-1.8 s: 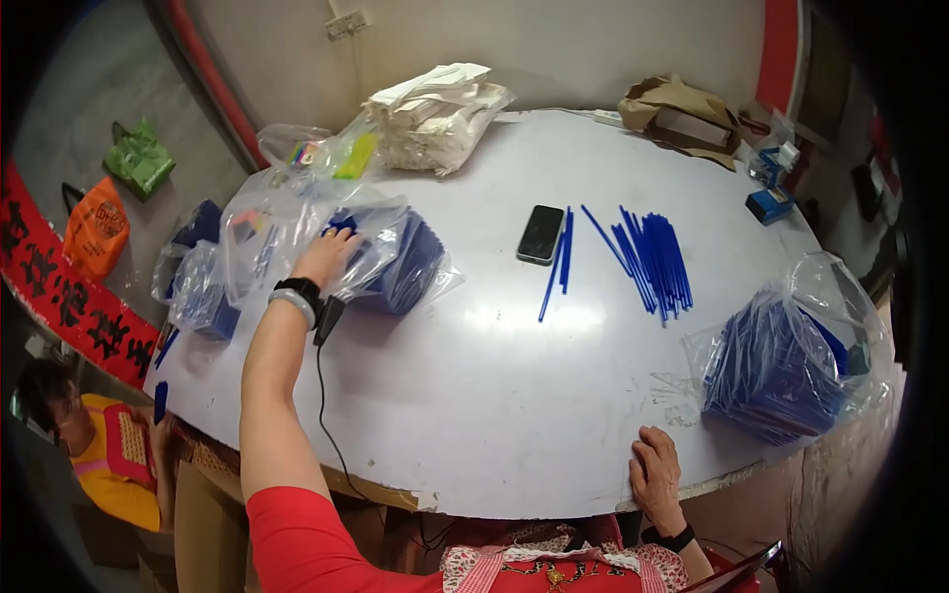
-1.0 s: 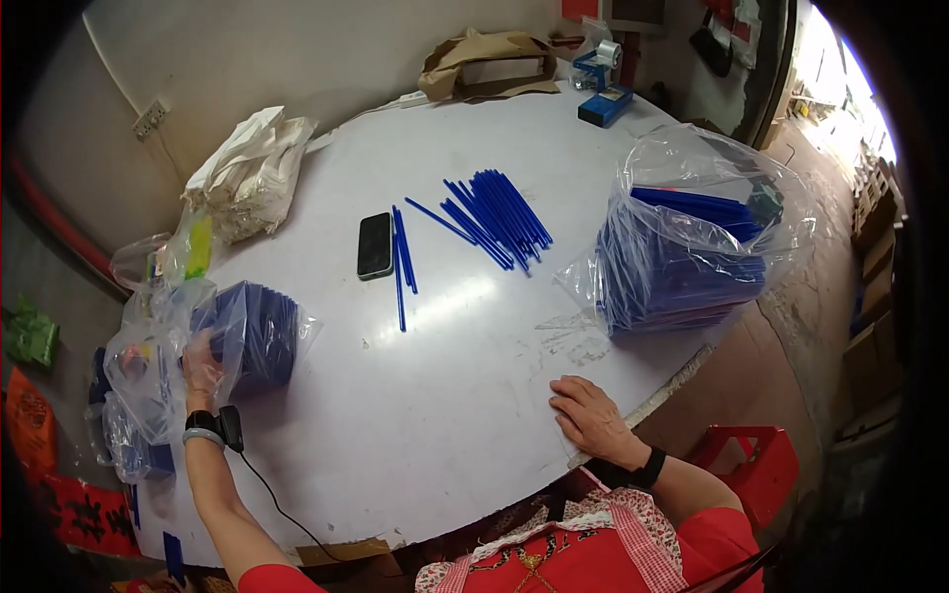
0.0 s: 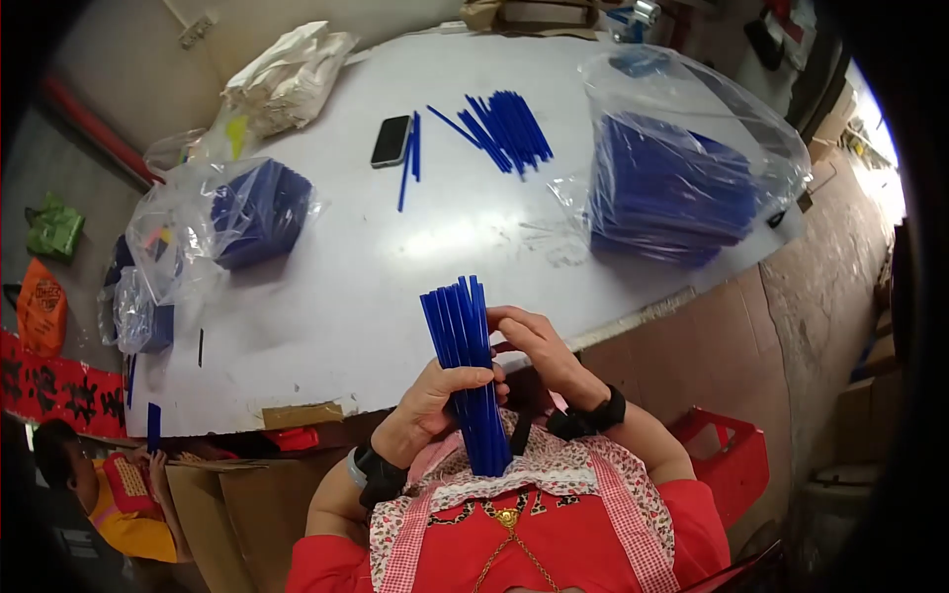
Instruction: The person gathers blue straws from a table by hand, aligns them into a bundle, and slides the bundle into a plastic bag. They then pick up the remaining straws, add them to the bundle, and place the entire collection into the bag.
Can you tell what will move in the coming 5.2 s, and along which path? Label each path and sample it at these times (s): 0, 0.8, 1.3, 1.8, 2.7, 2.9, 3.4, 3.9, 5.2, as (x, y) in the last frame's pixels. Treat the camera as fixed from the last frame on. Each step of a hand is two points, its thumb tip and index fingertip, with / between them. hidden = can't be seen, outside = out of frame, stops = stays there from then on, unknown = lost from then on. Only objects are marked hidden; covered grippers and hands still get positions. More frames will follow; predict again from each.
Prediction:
bundle of blue straws: (467, 371) (513, 407) (517, 404) (514, 400) (515, 404) (515, 400) (520, 401) (515, 400) (511, 401)
left hand: (483, 371)/(488, 349) (532, 422)/(534, 397) (528, 414)/(528, 396) (531, 413)/(531, 390) (519, 410)/(515, 403) (524, 412)/(517, 406) (514, 403)/(515, 400) stops
right hand: (502, 321)/(487, 311) (521, 351)/(510, 349) (538, 349)/(527, 346) (520, 350)/(516, 351) (522, 345)/(521, 346) (517, 348)/(513, 347) (524, 350)/(522, 340) (513, 353)/(516, 341) (501, 355)/(508, 318)

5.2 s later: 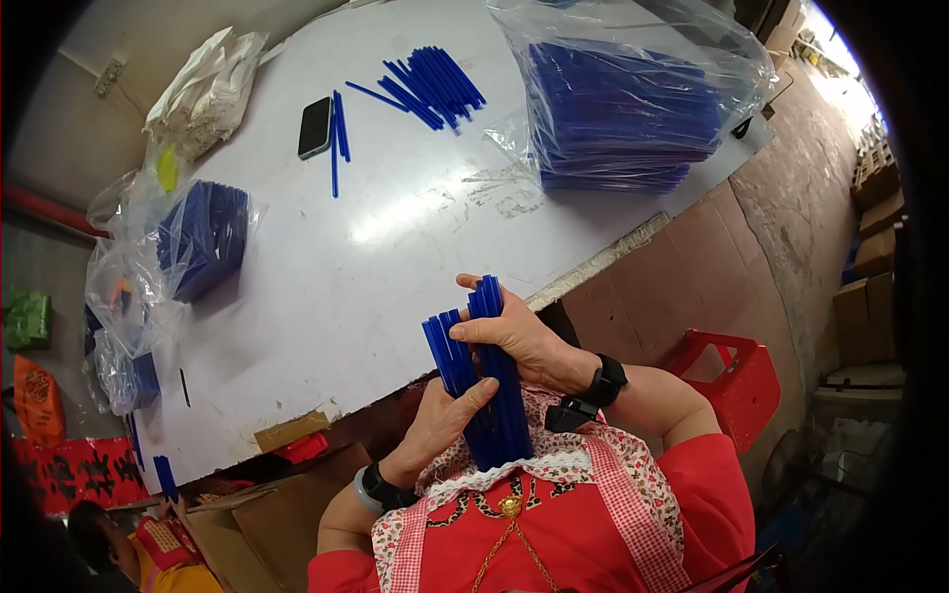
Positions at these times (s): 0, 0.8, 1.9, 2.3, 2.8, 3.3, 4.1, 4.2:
bundle of blue straws: (485, 375) (483, 379) (525, 347) (507, 347) (424, 335) (450, 385) (452, 357) (452, 351)
single blue straw: hidden hidden (107, 307) (152, 243) (144, 250) stops
left hand: (489, 374)/(494, 377) (488, 388)/(497, 380) (99, 290)/(99, 291) (172, 241)/(175, 233) (425, 389)/(416, 342) (485, 434)/(489, 405) (458, 395)/(463, 367) (455, 390)/(460, 362)
right hand: (459, 329)/(462, 284) (453, 334)/(452, 291) (513, 295)/(512, 263) (495, 296)/(498, 265) (399, 279)/(402, 236) (454, 372)/(427, 353) (478, 285)/(441, 298) (479, 279)/(441, 293)

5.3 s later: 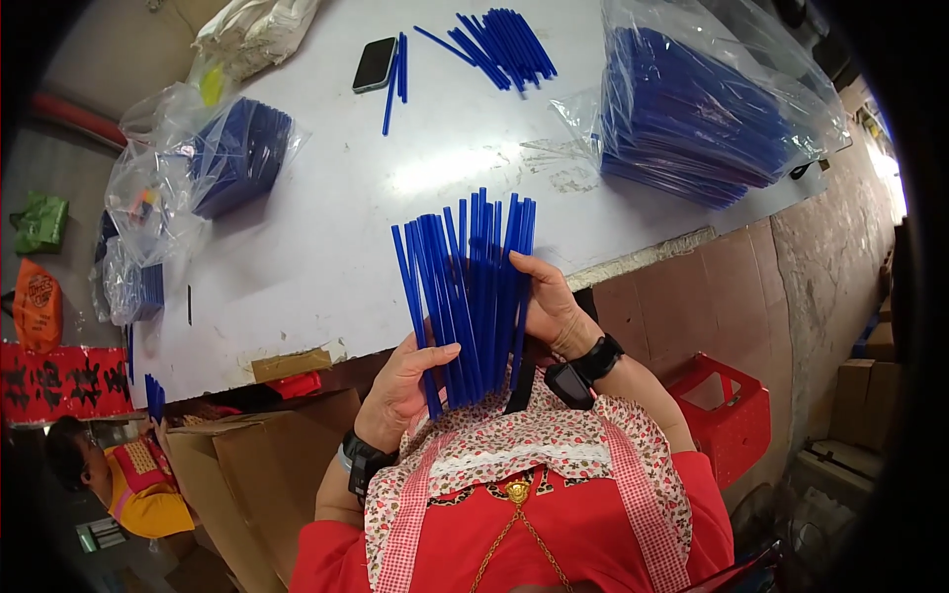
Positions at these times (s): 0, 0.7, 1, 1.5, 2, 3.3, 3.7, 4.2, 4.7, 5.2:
left hand: (458, 348)/(467, 311) (456, 345)/(466, 304) (455, 345)/(466, 307) (480, 346)/(475, 316) (497, 371)/(487, 336) (460, 363)/(473, 333) (463, 361)/(469, 326) (473, 357)/(465, 324) (478, 370)/(467, 337) (459, 367)/(466, 341)

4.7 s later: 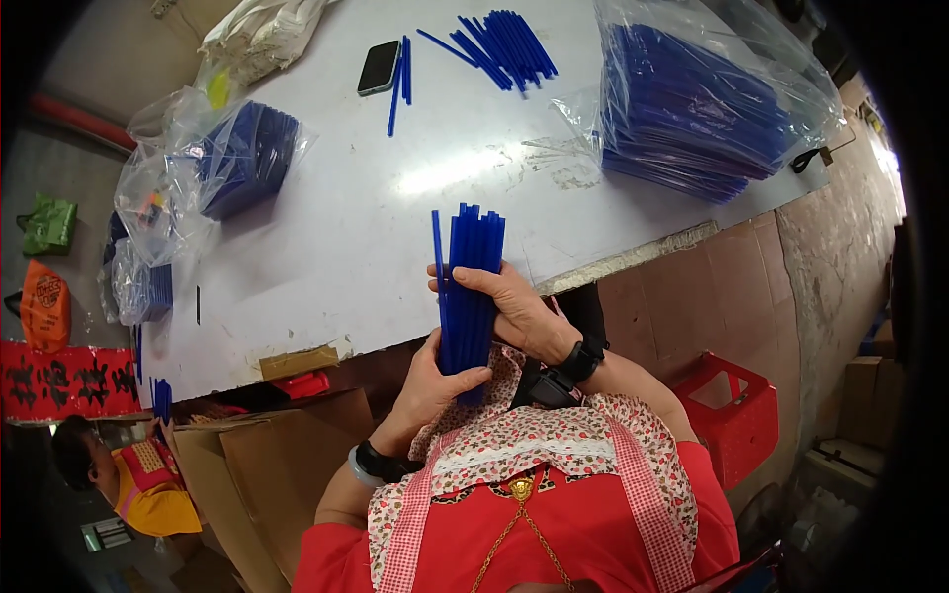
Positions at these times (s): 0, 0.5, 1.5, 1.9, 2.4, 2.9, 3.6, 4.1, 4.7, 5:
bundle of blue straws: (469, 302) (463, 308) (464, 343) (475, 281) (456, 315) (460, 322) (446, 331) (483, 319) (677, 3) (709, 44)
left hand: (483, 367)/(472, 334) (464, 364)/(471, 338) (454, 413)/(472, 383) (432, 350)/(457, 319) (483, 386)/(489, 369) (474, 384)/(486, 365) (471, 385)/(480, 370) (493, 405)/(492, 372) outside (687, 26)/outside
right hand: (460, 267)/(445, 257) (501, 232)/(449, 237) (491, 354)/(450, 311) (454, 340)/(437, 290) (466, 287)/(446, 267) (486, 279)/(451, 264) (478, 296)/(443, 286) (547, 216)/(507, 183) (567, 293)/(546, 282) (561, 295)/(543, 287)

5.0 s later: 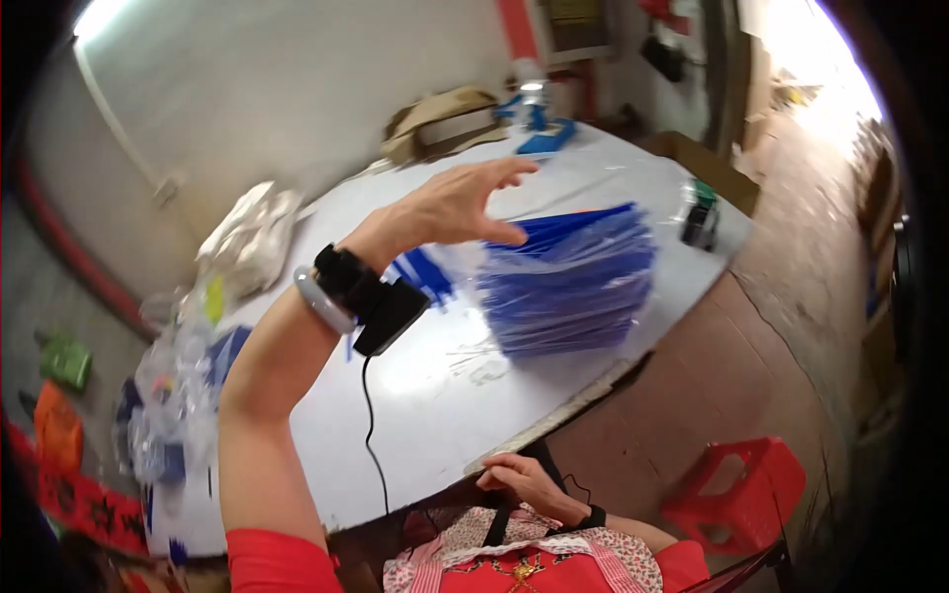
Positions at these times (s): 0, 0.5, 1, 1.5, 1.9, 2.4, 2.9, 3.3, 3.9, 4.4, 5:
bundle of blue straws: hidden hidden hidden hidden (217, 376) (206, 400) (224, 383) (223, 381) (217, 379) (211, 388) (219, 367)
left hand: (516, 235)/(526, 172) (168, 332)/(172, 329) (239, 368)/(242, 362) (224, 364)/(226, 348) (235, 375)/(239, 364) (234, 384)/(231, 367) (237, 377)/(238, 364) (234, 377)/(237, 365) (232, 372)/(238, 362) (234, 380)/(236, 368) (247, 375)/(249, 364)
right hand: (498, 467)/(485, 463) (495, 433)/(489, 423) (498, 437)/(490, 433) (497, 442)/(489, 438) (495, 442)/(487, 438) (487, 449)/(481, 442) (484, 449)/(478, 440) (480, 448)/(475, 440) (481, 445)/(477, 440) (483, 443)/(477, 438) (499, 442)/(490, 437)

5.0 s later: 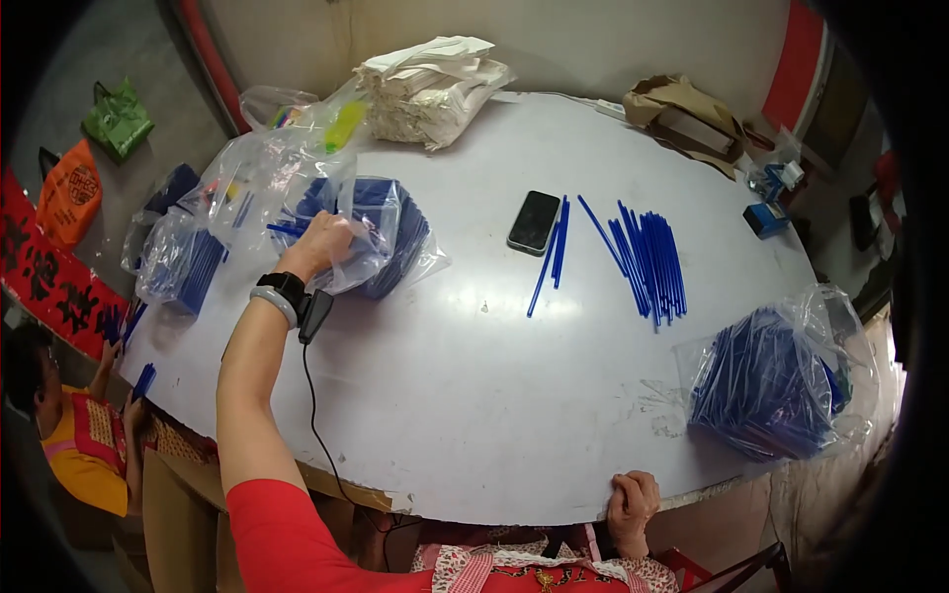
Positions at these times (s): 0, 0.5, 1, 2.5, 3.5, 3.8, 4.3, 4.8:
bundle of blue straws: (311, 218) (244, 170) (550, 525) (582, 532) (566, 487) (569, 496) (567, 518) (572, 531)
few blue straws: hidden hidden hidden hidden hidden (276, 218) (520, 516) (530, 545)
left hand: (345, 247)/(356, 233) (257, 153)/(247, 148) (588, 485)/(586, 467) (298, 287)/(303, 264) (334, 261)/(339, 252) (284, 215)/(280, 207) (530, 493)/(534, 486) (547, 535)/(549, 515)
right hand: (623, 487)/(620, 480) (616, 484)/(616, 477) (566, 549)/(550, 491) (550, 581)/(543, 562) (541, 528)/(532, 509) (545, 534)/(536, 516) (543, 552)/(529, 540) (554, 566)/(538, 544)

